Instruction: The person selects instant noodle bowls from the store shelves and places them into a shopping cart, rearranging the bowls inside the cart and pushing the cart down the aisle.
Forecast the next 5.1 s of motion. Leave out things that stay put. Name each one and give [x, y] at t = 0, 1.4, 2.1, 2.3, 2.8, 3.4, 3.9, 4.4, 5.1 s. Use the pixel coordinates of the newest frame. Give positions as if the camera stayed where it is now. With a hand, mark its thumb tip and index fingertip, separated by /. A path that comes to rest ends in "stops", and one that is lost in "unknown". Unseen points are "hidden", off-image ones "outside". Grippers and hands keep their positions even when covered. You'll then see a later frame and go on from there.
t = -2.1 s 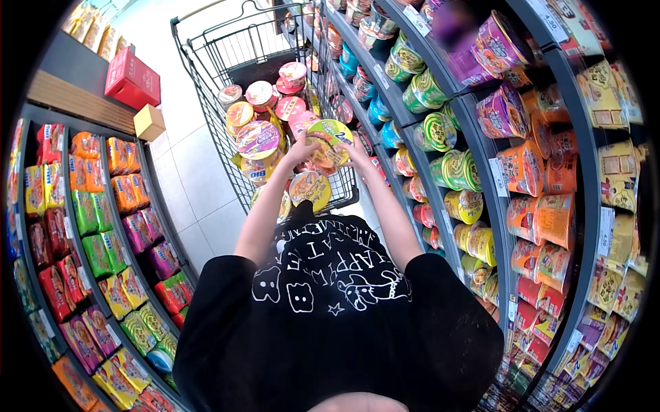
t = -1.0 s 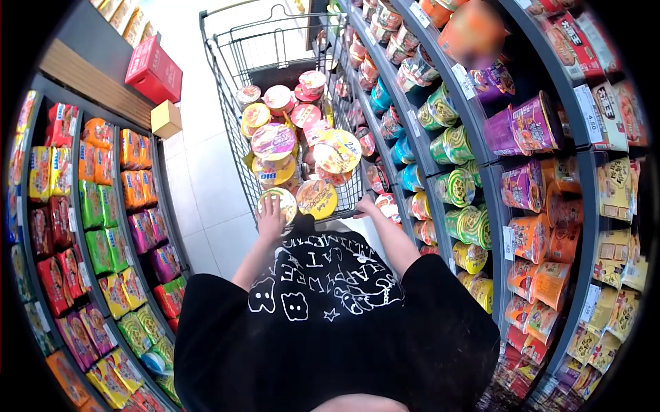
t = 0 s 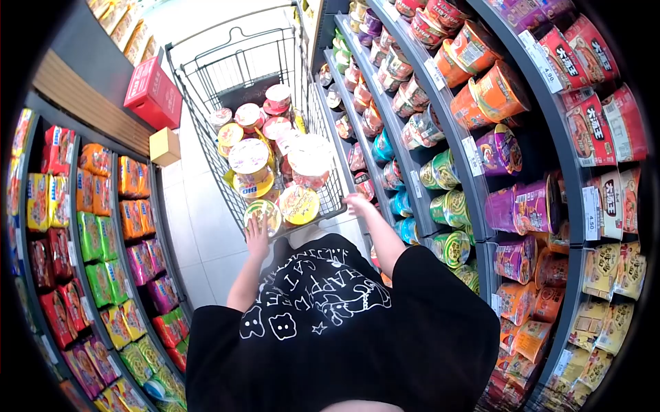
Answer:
wire shopping cart: [263, 136] [256, 132] [253, 130] [252, 126] [241, 116] [220, 128] [221, 131] [228, 105] [232, 68]
left hand: [265, 240]/[264, 215] [267, 222]/[260, 203] [222, 182]/[217, 179] [224, 177]/[223, 177] [270, 170]/[264, 169] [107, 190]/[93, 193] [135, 203]/[123, 206] [201, 176]/[196, 159] [237, 117]/[239, 112]
right hand: [346, 197]/[349, 194] [310, 185]/[314, 172] [316, 189]/[315, 192] [317, 173]/[316, 176] [346, 118]/[343, 121] [273, 179]/[281, 170] [254, 180]/[261, 159] [277, 209]/[272, 188] [293, 123]/[294, 117]

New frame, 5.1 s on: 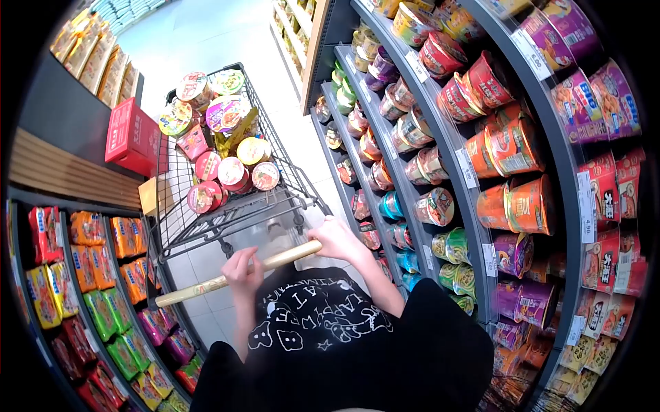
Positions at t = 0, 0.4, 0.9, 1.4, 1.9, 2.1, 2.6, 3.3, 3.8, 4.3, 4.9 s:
wire shopping cart: [227, 170] [218, 142] [232, 116] [236, 98] [237, 92] [235, 92] [235, 88] [239, 86] [232, 88] stops
small purple noodle cup: [381, 71] [381, 71] [381, 71] [376, 71] [320, 44] [278, 47] [267, 83] stops
small yellow noodle cup: hidden [368, 52] [368, 52] [368, 52] [368, 52] [368, 52] [368, 52] [365, 54] [351, 36] [241, 71] [196, 96]
left hand: [252, 256]/[253, 250] [242, 205]/[243, 198] [240, 160]/[234, 168] [237, 130]/[237, 136] [232, 109]/[238, 113] [230, 107]/[237, 108] [227, 101]/[233, 98] [232, 84]/[238, 79] [217, 72]/[222, 68] [231, 78]/[240, 41] [207, 100]/[195, 79]
right hand: [315, 249]/[315, 242] [303, 200]/[300, 192] [345, 69]/[365, 57] [371, 58]/[380, 64] [317, 52]/[324, 29] [275, 58]/[277, 35] [268, 98]/[263, 69] [355, 40]/[366, 47] [340, 32]/[350, 27] [235, 80]/[245, 51] [240, 79]/[256, 53]

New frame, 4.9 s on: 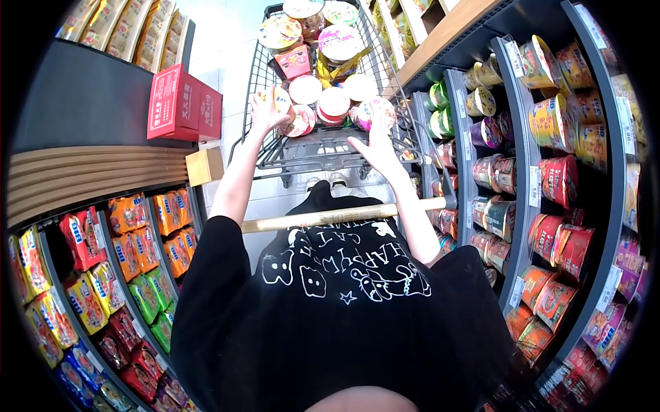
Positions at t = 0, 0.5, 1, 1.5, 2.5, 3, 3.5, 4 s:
wire shopping cart: [325, 108] [325, 108] [333, 95] [334, 95] [327, 103] [319, 112] [318, 113] [317, 103]
small yellow noodle cup: [271, 103] [295, 74] [306, 84] [302, 90] stops
small yellow noodle cup: [481, 102] [481, 102] [481, 102] [478, 101] [456, 80] [301, 113] [327, 111] [345, 116]
left hand: [289, 117]/[271, 84] [307, 89]/[297, 55] [319, 101]/[314, 62] [320, 149]/[321, 136] [312, 141]/[306, 133] [280, 106]/[282, 110] [285, 124]/[277, 124] [289, 129]/[283, 129]
right hand: [350, 139]/[377, 102] [355, 139]/[374, 106] [358, 137]/[368, 113] [487, 83]/[478, 85] [470, 88]/[463, 95] [316, 114]/[316, 123] [336, 116]/[337, 121] [356, 120]/[356, 125]

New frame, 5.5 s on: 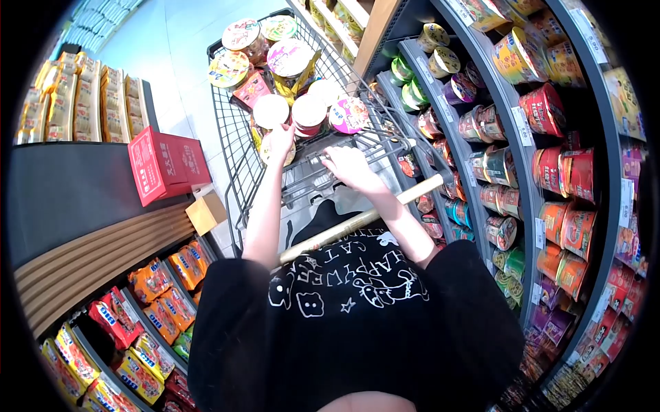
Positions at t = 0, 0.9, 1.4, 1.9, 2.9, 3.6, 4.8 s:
wire shopping cart: [301, 129] [309, 154] [335, 212] [389, 255] [420, 329] [437, 342] [448, 353]
small yellow noodle cup: [276, 149] [398, 333] stops
left hand: [295, 127]/[291, 131] [326, 205]/[324, 203] [326, 253]/[320, 258] [345, 279]/[339, 292] [394, 345]/[386, 340] [407, 355]/[401, 352] [422, 366]/[416, 365]
right hand: [325, 162]/[328, 153] [330, 193]/[339, 192] [340, 247]/[348, 246] [365, 282]/[367, 277] [403, 341]/[409, 335] [418, 352]/[421, 348] [433, 361]/[432, 359]

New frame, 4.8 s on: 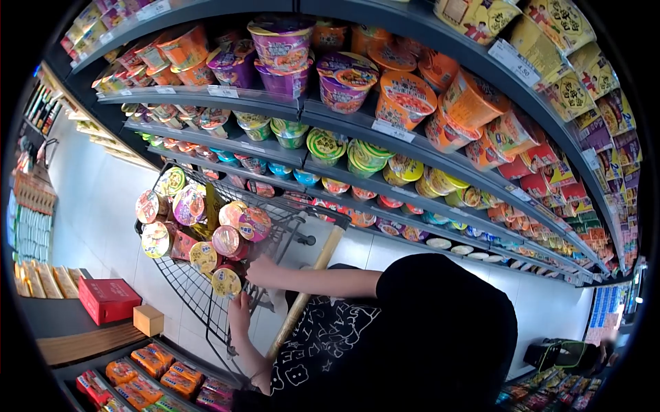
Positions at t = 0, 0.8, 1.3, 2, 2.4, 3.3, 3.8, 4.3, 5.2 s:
left hand: [243, 294]/[248, 300] [250, 296]/[255, 304] [247, 296]/[252, 303] [243, 297]/[247, 303] [242, 297]/[245, 304] [243, 298]/[245, 308] [243, 300]/[245, 307] [243, 299]/[245, 306] [228, 292]/[229, 300]
right hand: [256, 277]/[258, 278] [260, 279]/[267, 279] [255, 278]/[264, 278] [263, 63]/[308, 25] [261, 56]/[303, 21] [276, 99]/[295, 72] [301, 211]/[298, 195] stops

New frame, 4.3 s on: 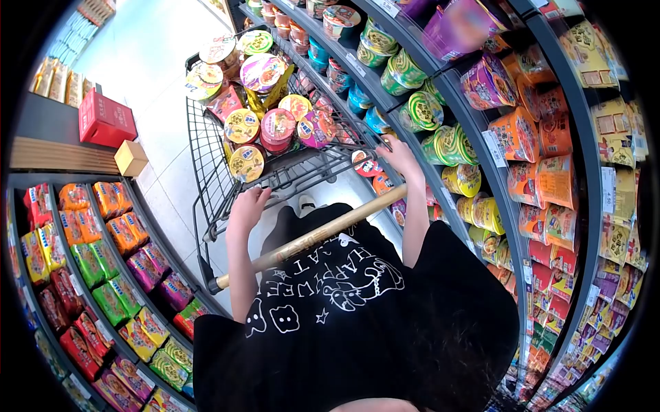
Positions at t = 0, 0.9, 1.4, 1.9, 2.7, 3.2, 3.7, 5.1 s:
red noodle cup with pink lid: [277, 126] [277, 126] [278, 126] [279, 127] [274, 123] [299, 87] [305, 94] [298, 93]
noodle cup with orange-yellow lid: [295, 107] [295, 107] [295, 107] [294, 108] [299, 111] [308, 115] [296, 109] [300, 106]
left hand: [269, 190]/[262, 198] [259, 173]/[251, 182] [279, 124]/[264, 139] [279, 125]/[267, 129] [271, 118]/[262, 120] [296, 84]/[287, 88] [286, 93]/[289, 100] [280, 109]/[277, 96]
right hand: [378, 150]/[385, 137] [377, 148]/[384, 138] [377, 147]/[385, 137] [296, 102]/[297, 87] [299, 117]/[289, 89] [322, 100]/[317, 92] [305, 93]/[317, 73] [291, 103]/[293, 76]

